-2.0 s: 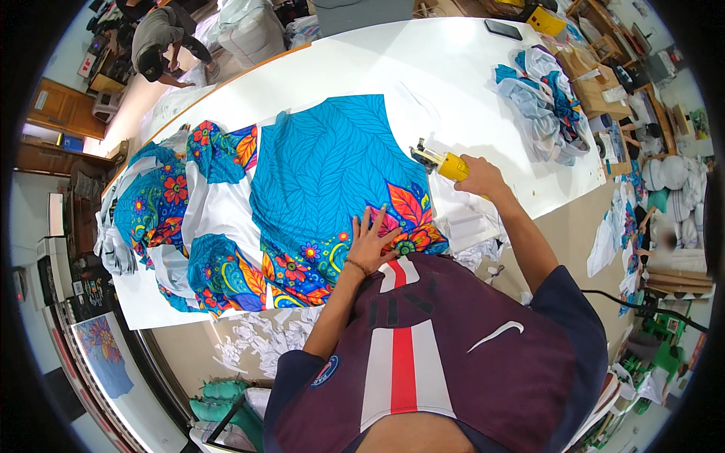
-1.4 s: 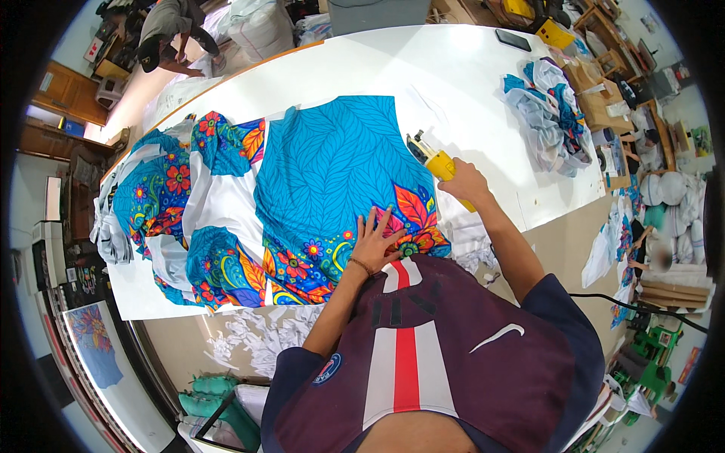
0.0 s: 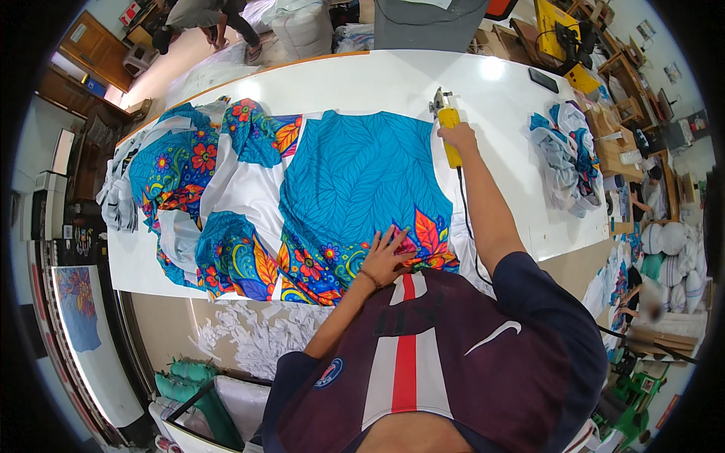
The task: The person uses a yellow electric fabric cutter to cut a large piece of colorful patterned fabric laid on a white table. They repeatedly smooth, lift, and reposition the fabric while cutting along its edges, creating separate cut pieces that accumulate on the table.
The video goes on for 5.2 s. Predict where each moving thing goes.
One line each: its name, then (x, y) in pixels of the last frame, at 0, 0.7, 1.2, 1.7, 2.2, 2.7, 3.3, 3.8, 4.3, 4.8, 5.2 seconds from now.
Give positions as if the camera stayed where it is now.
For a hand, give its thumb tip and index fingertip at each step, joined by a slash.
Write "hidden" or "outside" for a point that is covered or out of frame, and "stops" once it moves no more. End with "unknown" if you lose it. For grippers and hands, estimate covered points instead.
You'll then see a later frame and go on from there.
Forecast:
yellow electric fabric cutter: (449, 120) (497, 223) (507, 243) (505, 244) (500, 250) (498, 245) (498, 232) (496, 226) (482, 209) (465, 189) (460, 176)
floral and white printed fabric sheet: (334, 204) (315, 212) (331, 210) (325, 213) (330, 215) (332, 214) (330, 212) stops
left hand: (407, 273)/(413, 256) (377, 230)/(366, 207) (432, 227)/(417, 198) (365, 238)/(324, 215) (400, 240)/(386, 210) (434, 267)/(441, 240) (435, 267)/(441, 240) unknown
right hand: (440, 135)/(454, 133) (490, 236)/(494, 229) (498, 255)/(503, 248) (499, 258)/(504, 247) (499, 266)/(509, 248) (497, 263)/(508, 247) (499, 250)/(507, 233) (498, 244)/(505, 227) (485, 228)/(493, 211) (469, 210)/(476, 192) (468, 195)/(469, 175)

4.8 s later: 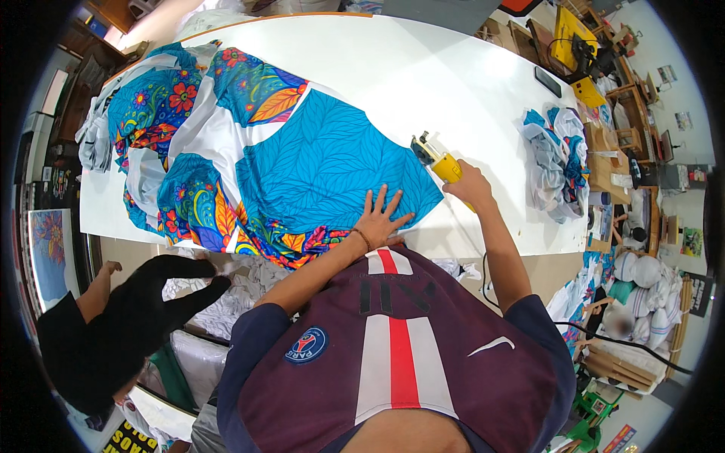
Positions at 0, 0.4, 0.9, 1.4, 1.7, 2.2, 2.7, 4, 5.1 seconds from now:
yellow electric fabric cutter: (445, 168) (442, 154) (440, 147) (418, 141) (402, 131) (393, 117) (399, 113) (356, 86) (499, 145)
floral and white printed fabric sheet: (298, 169) (296, 169) (292, 169) (293, 170) (293, 169) (291, 169) (290, 169) (288, 171) (259, 161)
right hand: (446, 189)/(457, 173) (448, 174)/(452, 155) (449, 166)/(446, 141) (423, 162)/(428, 140) (407, 152)/(418, 136) (395, 139)/(409, 124) (405, 133)/(411, 113) (373, 107)/(374, 90) (495, 152)/(507, 151)

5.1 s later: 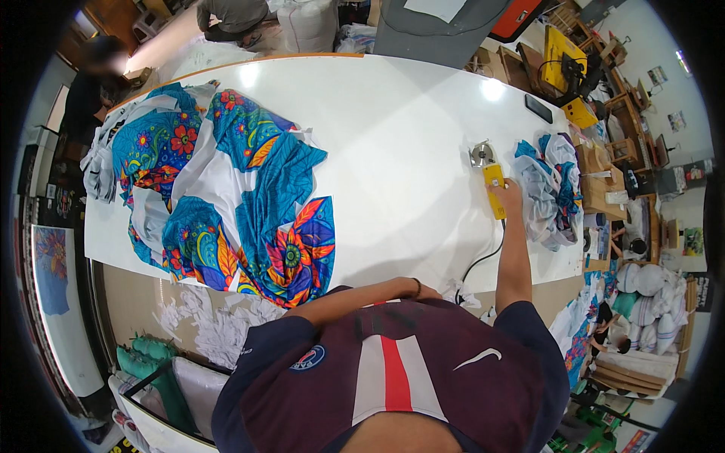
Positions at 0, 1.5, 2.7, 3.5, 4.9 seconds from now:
yellow electric fabric cutter: (493, 178) (541, 247) stops
floral and white printed fabric sheet: (261, 204) (322, 187) (306, 183) (310, 205) (322, 159)
left hand: (428, 317)/(436, 310) (341, 245)/(343, 247) (224, 255)/(214, 242) (182, 326)/(168, 303) (179, 286)/(174, 259)
right hand: (489, 186)/(501, 183) (434, 191)/(425, 174) (457, 151)/(451, 152) (480, 146)/(482, 136) (523, 178)/(526, 163)

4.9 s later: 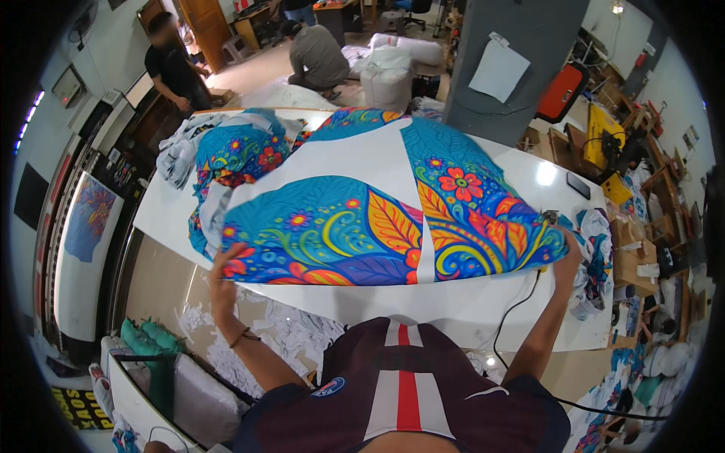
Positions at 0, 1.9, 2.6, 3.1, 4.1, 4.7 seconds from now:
yellow electric fabric cutter: (549, 222) (508, 278) (512, 313) (458, 366) (445, 337) (426, 291)
floral and white printed fabric sheet: (391, 204) (408, 231) (411, 244) (411, 250) (405, 250) (396, 242)
left hand: (234, 271)/(241, 247) (343, 303)/(313, 264) (373, 330)/(340, 294) (362, 314)/(352, 290) (347, 293)/(337, 280) (346, 293)/(337, 283)
right hand: (556, 241)/(559, 227) (504, 295)/(506, 293) (504, 331)/(512, 325) (449, 384)/(469, 370) (451, 354)/(468, 345) (443, 309)/(465, 294)

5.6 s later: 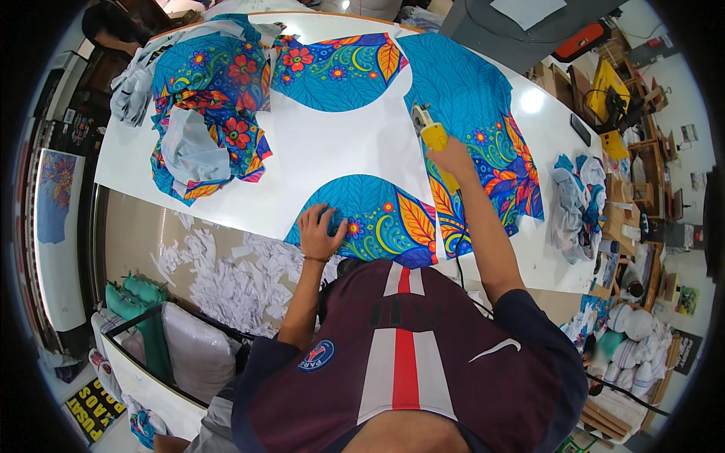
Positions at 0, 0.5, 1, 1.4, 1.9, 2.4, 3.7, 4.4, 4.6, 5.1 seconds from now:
yellow electric fabric cutter: (434, 137) (424, 106) (451, 163) (490, 202) (512, 222) (473, 239) (451, 199) (455, 163) (451, 149) (430, 121)
floral and white printed fabric sheet: (379, 147) (359, 146) (343, 135) (338, 119) (360, 185) (359, 182) (354, 182) stops
left hand: (344, 221)/(334, 211) (350, 224)/(337, 213) (303, 161)/(303, 158) (331, 153)/(312, 139) (371, 224)/(362, 198) (389, 225)/(381, 199) (392, 224)/(388, 219) stops
right hand: (428, 153)/(447, 145) (416, 120)/(434, 117) (443, 168)/(443, 168) (478, 208)/(479, 203) (503, 230)/(505, 224) (462, 252)/(469, 246) (442, 214)/(462, 206) (451, 181)/(465, 165) (449, 169)/(461, 151) (435, 142)/(439, 118)

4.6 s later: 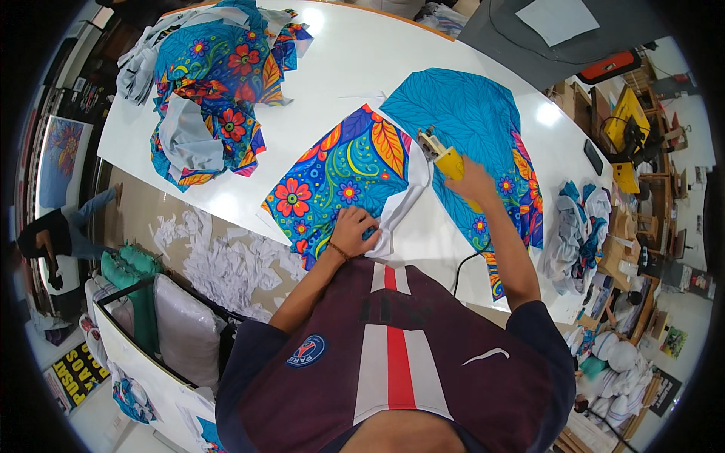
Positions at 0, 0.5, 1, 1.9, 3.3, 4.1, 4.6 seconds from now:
yellow electric fabric cutter: (449, 163) (430, 132) (408, 111) (521, 265) (530, 204) (530, 211) (530, 211)
floral and white printed fabric sheet: (346, 183) (344, 186) (344, 185) (328, 170) (329, 178) (400, 140) (463, 148)
teal floral cut shirt panel: (476, 142) (476, 142) (476, 142) (495, 170) hidden hidden hidden
left hand: (378, 233)/(374, 229) (378, 233)/(374, 228) (378, 233)/(374, 228) (444, 181)/(444, 164) (331, 189)/(325, 177) (408, 63)/(396, 39) (421, 204)/(431, 186)
right hand: (446, 182)/(462, 163) (435, 152)/(443, 126) (411, 130)/(420, 108) (506, 265)/(508, 263) (530, 204)/(537, 213) (479, 176)/(476, 185) (476, 213)/(485, 214)

